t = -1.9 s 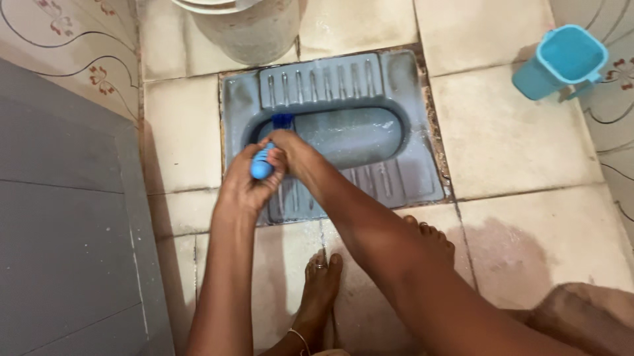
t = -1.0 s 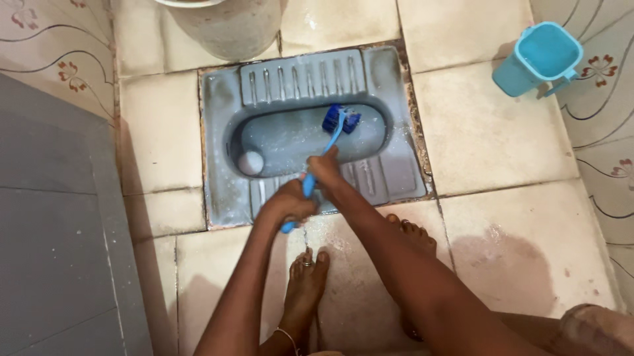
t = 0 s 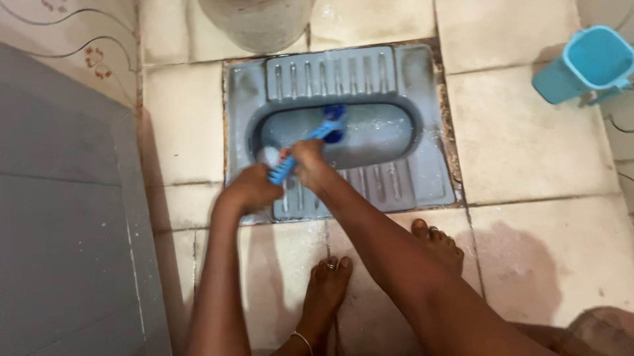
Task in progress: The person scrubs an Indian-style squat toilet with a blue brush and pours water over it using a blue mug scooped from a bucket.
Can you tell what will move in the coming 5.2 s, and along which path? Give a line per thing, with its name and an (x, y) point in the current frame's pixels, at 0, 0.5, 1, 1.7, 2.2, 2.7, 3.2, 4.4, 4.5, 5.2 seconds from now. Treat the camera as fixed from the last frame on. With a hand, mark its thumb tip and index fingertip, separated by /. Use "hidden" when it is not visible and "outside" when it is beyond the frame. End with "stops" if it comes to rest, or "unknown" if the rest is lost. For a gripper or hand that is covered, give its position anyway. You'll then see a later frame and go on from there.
blue toilet brush: (306, 146) (368, 144) (291, 149) (315, 155) (412, 125) (443, 108) (336, 162) (394, 137) (371, 148) (334, 163)
left hand: (281, 193)/(273, 191) (337, 183)/(330, 181) (280, 181)/(279, 179) (310, 179)/(309, 183) (321, 172)/(318, 168) (226, 186)/(232, 177) (226, 202)/(232, 190) (224, 198)/(231, 176) (228, 196)/(236, 175) (219, 180)/(236, 161)
right hand: (290, 147)/(291, 145) (357, 140)/(357, 139) (295, 135)/(280, 147) (323, 166)/(311, 148) (410, 131)/(376, 119) (445, 120)/(412, 113) (339, 169)/(326, 161) (371, 151)/(359, 144) (351, 160)/(339, 152) (322, 167)/(311, 160)

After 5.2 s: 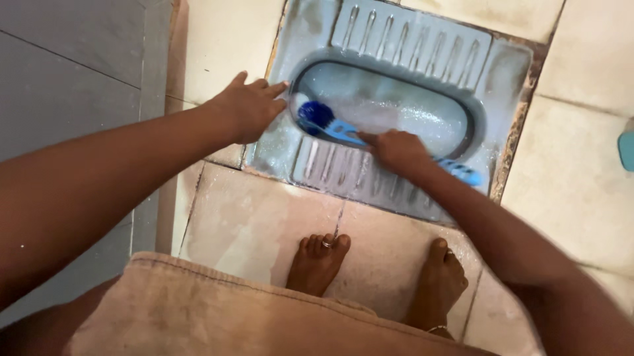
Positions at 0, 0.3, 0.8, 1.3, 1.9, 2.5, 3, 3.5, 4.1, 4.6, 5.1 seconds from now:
blue toilet brush: (384, 145) (444, 113) (399, 133) (404, 100) (376, 94) (380, 95) (430, 106) (487, 142) (480, 128) (442, 115) (360, 160)
left hand: (254, 121)/(279, 104) (266, 127)/(282, 109) (261, 127)/(280, 110) (262, 126)/(279, 110) (239, 121)/(263, 105) (240, 120)/(262, 102) (238, 125)/(258, 105) (244, 118)/(265, 99) (249, 131)/(266, 110) (249, 131)/(268, 112) (269, 133)/(282, 114)
right hand: (369, 144)/(359, 130) (421, 119)/(411, 98) (385, 135)/(373, 121) (406, 107)/(375, 88) (383, 93)/(352, 77) (387, 97)/(357, 80) (422, 111)/(393, 87) (467, 141)/(446, 117) (473, 131)/(441, 109) (425, 124)/(415, 106) (349, 161)/(340, 141)

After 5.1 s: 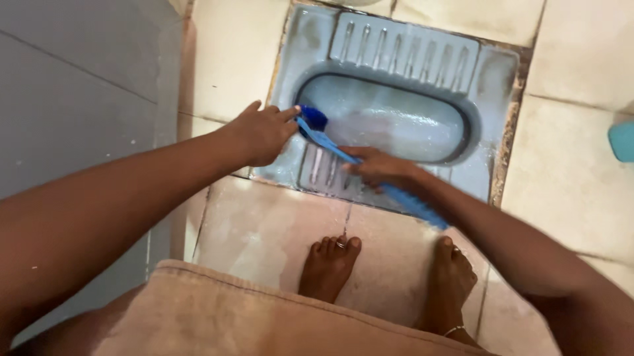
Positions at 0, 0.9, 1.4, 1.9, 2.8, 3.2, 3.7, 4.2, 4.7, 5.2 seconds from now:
blue toilet brush: (365, 168) (337, 197) (338, 207) (325, 195) (292, 216) (286, 155) (305, 103) (329, 102) (478, 104) (427, 106)
left hand: (279, 147)/(290, 129) (228, 161)/(233, 140) (230, 165)/(233, 140) (174, 150)/(191, 119) (147, 144)/(162, 92) (176, 134)/(179, 100) (189, 131)/(193, 111) (191, 133)/(197, 120) (196, 134)/(202, 126) (230, 151)/(231, 132)
right hand: (354, 169)/(345, 152) (342, 206)/(326, 181) (341, 218)/(327, 193) (329, 208)/(317, 179) (293, 219)/(302, 211) (291, 170)/(283, 154) (295, 120)/(286, 90) (323, 120)/(315, 91) (464, 114)/(478, 91) (422, 118)/(433, 95)

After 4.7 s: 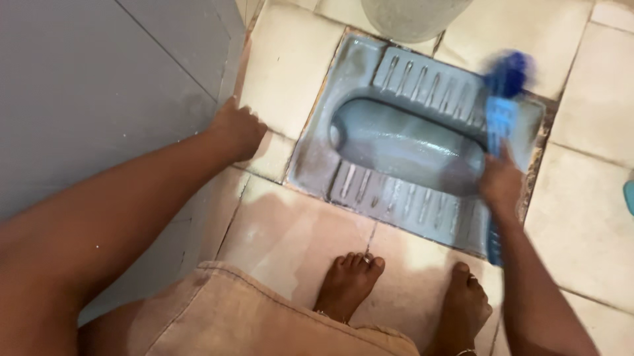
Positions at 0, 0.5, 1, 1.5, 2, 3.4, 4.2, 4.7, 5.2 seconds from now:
blue toilet brush: (500, 153) (454, 149) (526, 222) (600, 273) (600, 303) (615, 297) (607, 300) (614, 297) (585, 276)
left hand: (251, 138)/(255, 132) (278, 158)/(281, 142) (291, 154)/(304, 141) (317, 166)/(316, 150) (323, 185)/(327, 167) (315, 194)/(322, 174) (317, 195)/(318, 179) (326, 199)/(320, 185) (316, 200)/(320, 183)
right hand: (487, 161)/(501, 143) (448, 158)/(459, 141) (519, 224)/(527, 206) (598, 282)/(592, 253) (606, 321)/(590, 286) (624, 317)/(600, 285) (587, 310)/(568, 283) (574, 278)/(555, 254) (581, 297)/(562, 271)

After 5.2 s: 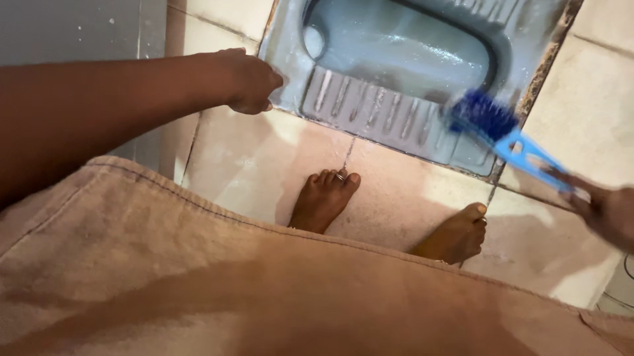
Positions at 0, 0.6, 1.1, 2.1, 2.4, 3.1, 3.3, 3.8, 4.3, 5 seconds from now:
blue toilet brush: (565, 182) (535, 154) (475, 176) (382, 100) (492, 98) (404, 45) (474, 73) (446, 63) (399, 62) (437, 59)
left hand: (267, 109)/(273, 88) (267, 105)/(268, 85) (263, 97)/(272, 73) (250, 100)/(257, 75) (256, 102)/(265, 78) (261, 109)/(263, 92) (266, 108)/(268, 92) (273, 116)/(277, 99) (273, 116)/(279, 99) (280, 118)/(286, 96)
right hand: (555, 203)/(541, 177) (534, 179)/(524, 150) (457, 183)/(430, 148) (368, 114)/(365, 85) (493, 118)/(494, 74) (414, 61)/(420, 45) (470, 87)/(478, 73) (454, 78)/(457, 69) (409, 73)/(414, 68) (450, 71)/(458, 85)

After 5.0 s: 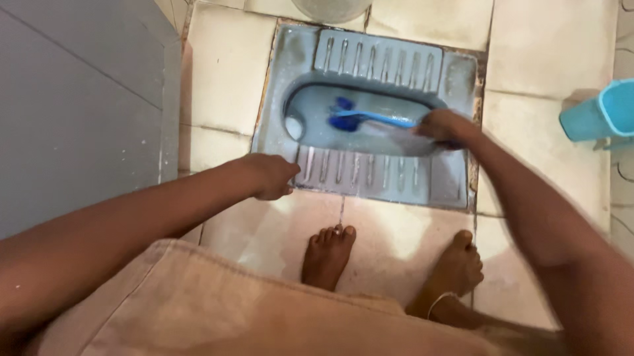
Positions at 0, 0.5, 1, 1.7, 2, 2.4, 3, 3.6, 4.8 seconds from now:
blue toilet brush: (404, 123) (482, 148) (498, 142) (525, 115) (457, 117) (456, 113) (431, 106) (400, 121) (330, 132)
left hand: (291, 192)/(292, 174) (293, 166)/(304, 161) (307, 174)/(310, 166) (319, 193)/(318, 180) (311, 188)/(306, 173) (308, 196)/(304, 185) (354, 165)/(347, 164) (336, 158)/(343, 163) (266, 89)/(270, 83)
right hand: (417, 129)/(427, 138) (501, 166)/(492, 149) (521, 159)/(505, 139) (537, 128)/(500, 121) (476, 129)/(437, 116) (481, 120)/(451, 111) (452, 115)/(428, 105) (423, 128)/(393, 121) (330, 137)/(324, 134)

